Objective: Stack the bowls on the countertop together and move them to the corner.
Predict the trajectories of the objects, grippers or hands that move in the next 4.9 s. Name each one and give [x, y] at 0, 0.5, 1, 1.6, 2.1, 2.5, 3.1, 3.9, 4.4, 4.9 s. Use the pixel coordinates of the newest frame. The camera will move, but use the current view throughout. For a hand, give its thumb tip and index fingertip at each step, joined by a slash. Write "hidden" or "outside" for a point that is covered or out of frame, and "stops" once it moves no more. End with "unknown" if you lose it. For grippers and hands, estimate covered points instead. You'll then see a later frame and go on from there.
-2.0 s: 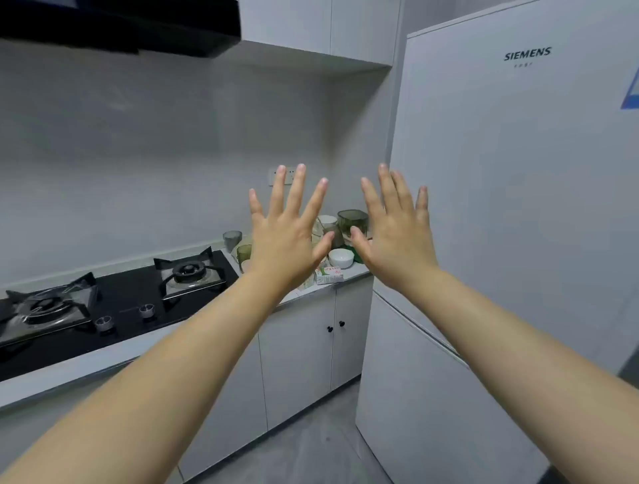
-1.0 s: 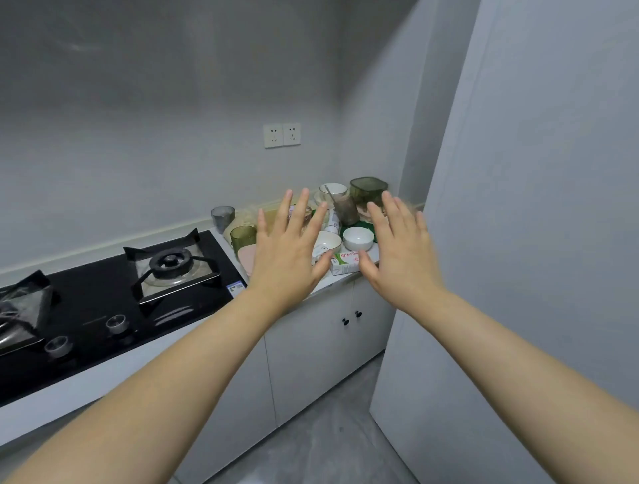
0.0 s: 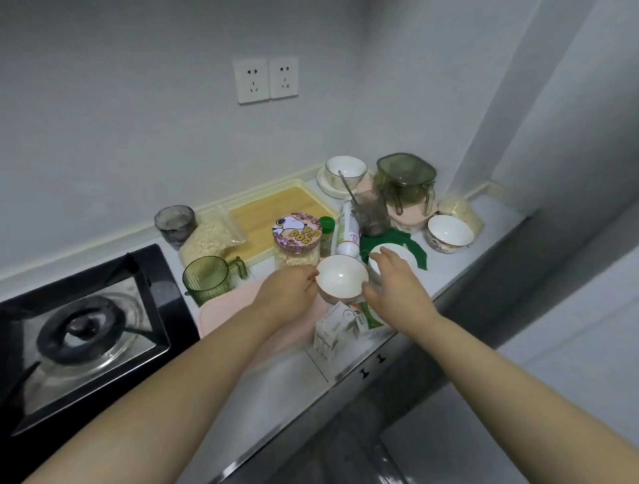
red-rimmed bowl: [341, 278] [344, 277] [348, 272] [367, 249] [355, 259] [355, 258] [325, 280] [276, 304] [272, 309] [268, 311]
white bowl with faint pattern: [393, 258] [393, 258] [393, 258] [393, 262] [393, 265] [393, 225] [338, 251] [285, 272] [278, 276] [274, 278]
left hand: [310, 280]/[318, 268] [318, 269]/[321, 262] [324, 267]/[323, 272] [350, 245]/[349, 247] [342, 252]/[340, 257] [342, 249]/[343, 255] [302, 255]/[312, 267] [250, 264]/[264, 286] [245, 276]/[254, 285] [232, 266]/[249, 268]
right hand: [362, 281]/[370, 251] [370, 269]/[375, 287] [374, 270]/[376, 275] [395, 246]/[392, 257] [407, 273]/[409, 276] [415, 240]/[411, 242] [370, 253]/[366, 261] [315, 268]/[309, 276] [311, 272]/[305, 279] [304, 271]/[299, 282]

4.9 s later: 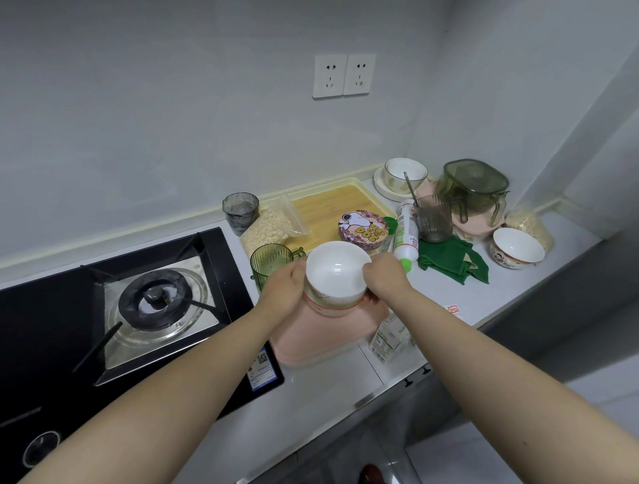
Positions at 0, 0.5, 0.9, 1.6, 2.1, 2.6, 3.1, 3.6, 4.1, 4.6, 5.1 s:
white bowl with faint pattern: [337, 273] [335, 276] [335, 278] [317, 263] stops
white bowl with orange floral pattern: [517, 248] [517, 248] [517, 248] [517, 248] [517, 248] [516, 245] [512, 252] [496, 230] [440, 223] [364, 241] [338, 268]
left hand: [303, 257]/[316, 261] [304, 271]/[311, 256] [305, 272]/[313, 248] [401, 243]/[407, 227] [491, 235]/[488, 244] [487, 238]/[478, 246] [487, 237]/[481, 241] [474, 222]/[468, 218] [412, 219]/[414, 217] [328, 235]/[336, 240] [303, 269]/[305, 278]
right hand: [371, 270]/[367, 280] [370, 274]/[368, 282] [369, 277]/[364, 283] [441, 248]/[444, 259] [529, 249]/[527, 257] [523, 251]/[514, 263] [525, 264]/[525, 269] [520, 244]/[511, 249] [477, 229]/[462, 241] [397, 248]/[392, 263] [371, 267]/[372, 279]

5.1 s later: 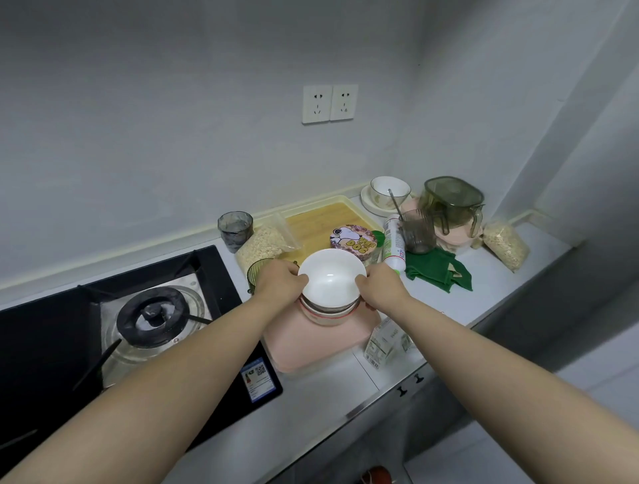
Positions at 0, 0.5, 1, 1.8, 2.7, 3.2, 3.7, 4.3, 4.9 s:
white bowl with orange floral pattern: [332, 278] [332, 281] [330, 284] [320, 292] stops
dark-rimmed white bowl: [389, 192] [389, 192] [389, 192] [389, 192] [389, 192] [389, 192] [389, 192] [387, 184] [389, 156]
white plate: [381, 205] [381, 205] [381, 205] [381, 205] [381, 205] [381, 205] [383, 203] [386, 188] [390, 164]
left hand: [298, 280]/[300, 289] [304, 277]/[307, 284] [308, 266]/[309, 254] [375, 208]/[383, 204] [381, 201]/[376, 207] unknown
right hand: [362, 276]/[364, 287] [362, 285]/[356, 289] [363, 276]/[356, 280] [412, 211]/[408, 214] [402, 181]/[401, 184] [400, 185]/[399, 184] [403, 188]/[400, 185] [404, 181]/[401, 177] [418, 162]/[418, 160]

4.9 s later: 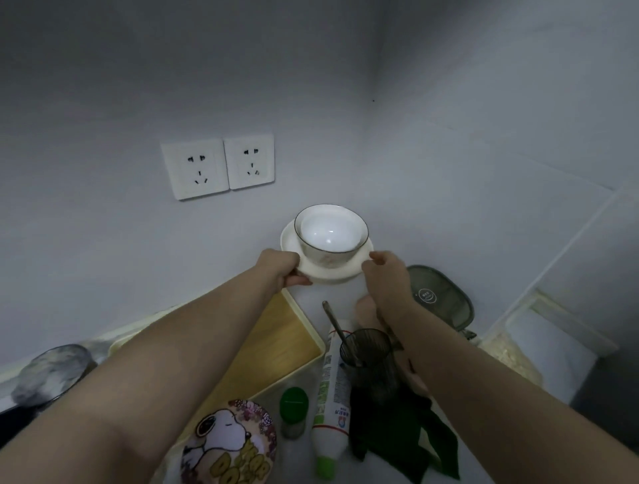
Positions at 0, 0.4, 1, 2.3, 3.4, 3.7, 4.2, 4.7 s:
dark-rimmed white bowl: [332, 234] [326, 234] [235, 392] outside outside outside outside hidden
white plate: [326, 256] [320, 265] [211, 466] outside outside outside outside outside
left hand: [296, 267]/[298, 262] [276, 279]/[279, 274] [146, 465]/[160, 451] outside outside outside outside outside
right hand: [367, 260]/[370, 251] [362, 269]/[382, 258] outside/[289, 449] outside outside outside outside outside

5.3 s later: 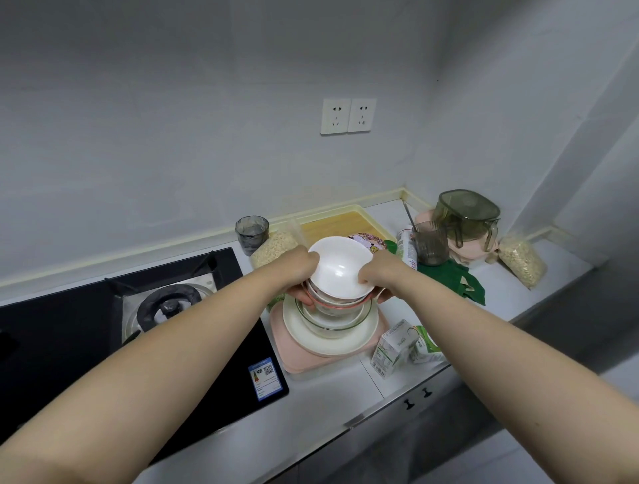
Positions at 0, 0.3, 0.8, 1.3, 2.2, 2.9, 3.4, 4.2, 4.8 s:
red-rimmed bowl: [337, 307] [335, 316] [336, 316] [336, 318] [333, 318] [333, 317] [292, 429] hidden hidden
white bowl with faint pattern: [338, 301] [336, 309] [337, 310] [337, 312] [334, 313] [333, 307] [288, 417] hidden hidden
white bowl with orange floral pattern: [340, 268] [336, 277] [337, 278] [338, 279] [335, 278] [332, 265] [277, 356] hidden hidden
dark-rimmed white bowl: [332, 319] [332, 319] [332, 319] [332, 319] [329, 322] [341, 358] outside hidden hidden
white plate: [330, 331] [330, 331] [330, 331] [331, 334] [332, 336] [336, 348] outside hidden hidden
left hand: [311, 261]/[313, 264] [303, 270]/[313, 277] [308, 264]/[310, 278] [284, 298]/[290, 287] [291, 289]/[305, 288] [290, 283]/[300, 294] [222, 407]/[243, 421] unknown
right hand: [367, 278]/[364, 277] [369, 281]/[365, 284] [357, 278]/[361, 279] [364, 266]/[352, 283] [355, 271]/[350, 282] [361, 265]/[349, 275] [325, 346]/[306, 364] unknown

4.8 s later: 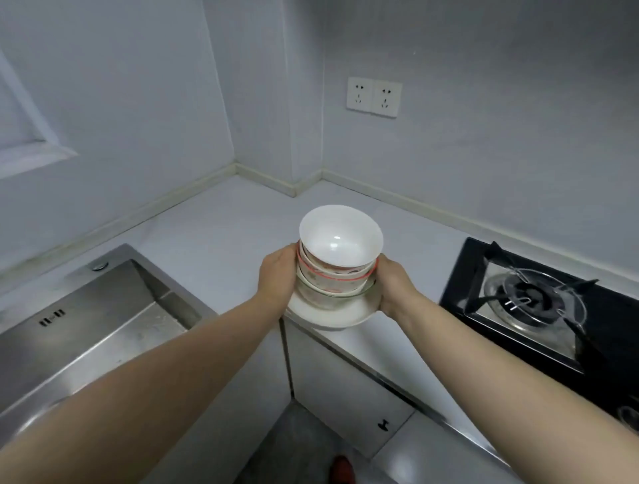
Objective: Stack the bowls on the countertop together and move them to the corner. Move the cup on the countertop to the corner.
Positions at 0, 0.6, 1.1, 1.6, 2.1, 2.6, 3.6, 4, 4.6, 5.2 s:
red-rimmed bowl: [336, 280] [295, 201] [257, 195] [246, 194] [243, 197] [242, 194] [236, 180] [232, 178] [226, 171] [226, 171]
white bowl with faint pattern: [337, 272] [295, 196] [257, 191] [245, 191] [242, 194] [241, 191] [234, 177] [231, 175] [225, 167] [225, 167]
white bowl with orange floral pattern: [340, 237] [293, 171] [256, 171] [243, 173] [239, 176] [237, 173] [230, 161] [227, 159] [223, 153] [223, 153]
dark-rimmed white bowl: [335, 294] [297, 210] [258, 202] [247, 200] [245, 202] [243, 200] [237, 186] [234, 184] [227, 178] [227, 178]
white plate: [334, 304] [296, 216] [259, 206] [247, 203] [245, 205] [242, 203] [236, 189] [234, 187] [226, 181] [226, 181]
left hand: [296, 248]/[305, 260] [260, 184]/[274, 187] [228, 181]/[240, 180] [220, 181]/[229, 183] [218, 184]/[227, 182] [223, 208]/[219, 206] [218, 193]/[217, 194] [215, 193]/[213, 193] [227, 190]/[227, 193] [253, 165]/[254, 152]
right hand: [366, 255]/[352, 260] [313, 184]/[305, 188] [276, 180]/[269, 186] [256, 179]/[251, 180] [255, 181]/[249, 181] [264, 189]/[261, 200] [256, 194]/[252, 198] [254, 192]/[249, 195] [249, 185]/[248, 187] [277, 156]/[277, 152]

